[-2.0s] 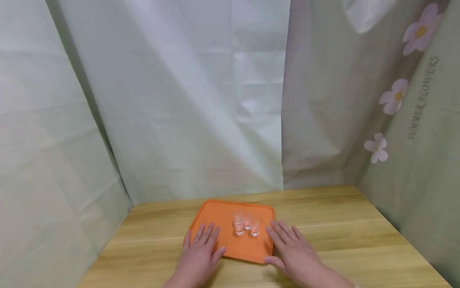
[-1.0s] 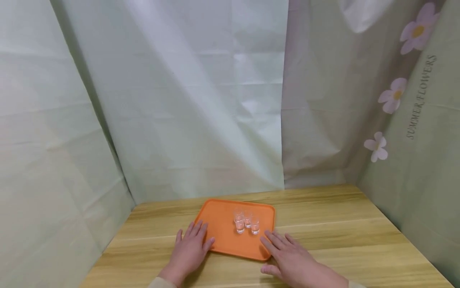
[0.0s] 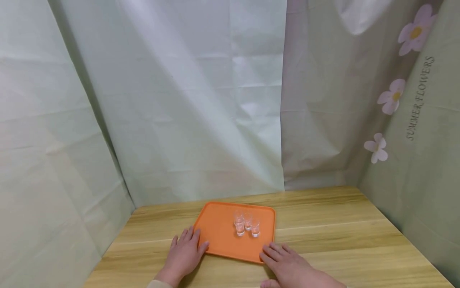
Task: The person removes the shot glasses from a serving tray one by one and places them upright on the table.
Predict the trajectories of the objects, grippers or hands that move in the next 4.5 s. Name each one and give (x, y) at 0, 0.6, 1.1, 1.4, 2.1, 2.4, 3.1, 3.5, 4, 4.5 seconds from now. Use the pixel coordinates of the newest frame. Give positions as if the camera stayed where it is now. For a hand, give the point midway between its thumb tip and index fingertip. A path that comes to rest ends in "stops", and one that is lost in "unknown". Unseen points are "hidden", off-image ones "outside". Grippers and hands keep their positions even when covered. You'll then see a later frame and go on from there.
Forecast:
orange serving tray: (234, 230) (234, 231) (233, 233) (234, 233) (237, 233) (240, 232) (243, 234) stops
left hand: (196, 238) (195, 239) (196, 245) (196, 247) (201, 251) (206, 253) (207, 255) (202, 241) (202, 233) (196, 235)

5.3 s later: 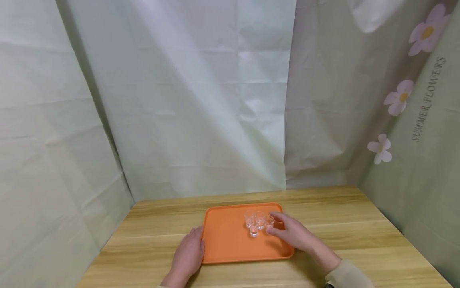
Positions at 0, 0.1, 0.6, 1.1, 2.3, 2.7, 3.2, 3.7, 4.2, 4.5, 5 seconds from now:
clear shot glass: (270, 226) (270, 226) (270, 226) (270, 225) (287, 212) (295, 209) (301, 210) stops
right hand: (261, 223) (261, 223) (260, 223) (260, 226) (277, 210) (285, 207) (291, 208) (292, 209) (291, 208) (293, 198) (277, 197)

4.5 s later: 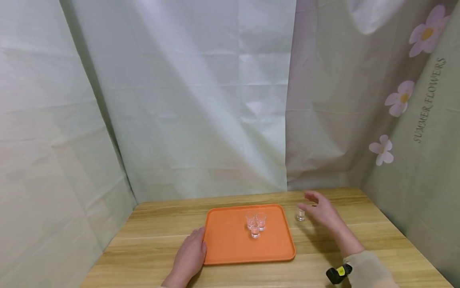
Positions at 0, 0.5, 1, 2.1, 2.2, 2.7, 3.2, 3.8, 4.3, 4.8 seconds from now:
clear shot glass: (261, 222) (261, 222) (261, 222) (261, 222) (261, 222) (261, 223) (262, 223) (268, 219) (281, 219) (295, 223)
right hand: (294, 199) (278, 198) (259, 208) (252, 219) (252, 220) (252, 222) (252, 223) (257, 218) (270, 218) (285, 222)

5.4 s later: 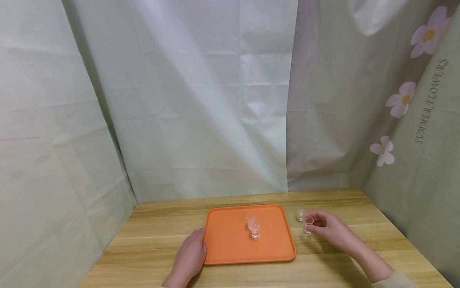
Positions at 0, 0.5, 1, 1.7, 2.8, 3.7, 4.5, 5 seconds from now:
right hand: (298, 225) (300, 226) (299, 224) (300, 220) (265, 218) (248, 227) stops

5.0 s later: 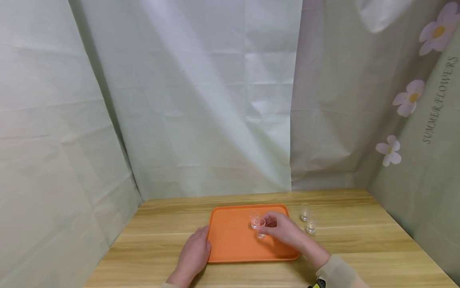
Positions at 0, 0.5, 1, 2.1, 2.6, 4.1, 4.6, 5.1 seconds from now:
clear shot glass: (261, 229) (271, 220) (290, 206) (317, 198) (320, 205) (320, 214) stops
right hand: (252, 229) (261, 219) (280, 205) (309, 197) (312, 204) (313, 213) (313, 211) (311, 200)

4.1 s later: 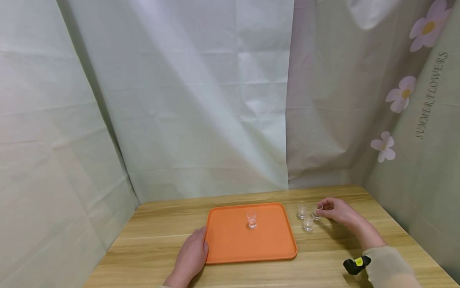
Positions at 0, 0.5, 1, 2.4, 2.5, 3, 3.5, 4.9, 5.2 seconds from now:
right hand: (310, 211) (310, 209) (307, 198) (251, 215) (249, 216) (244, 218) (242, 222) (245, 222) (247, 220)

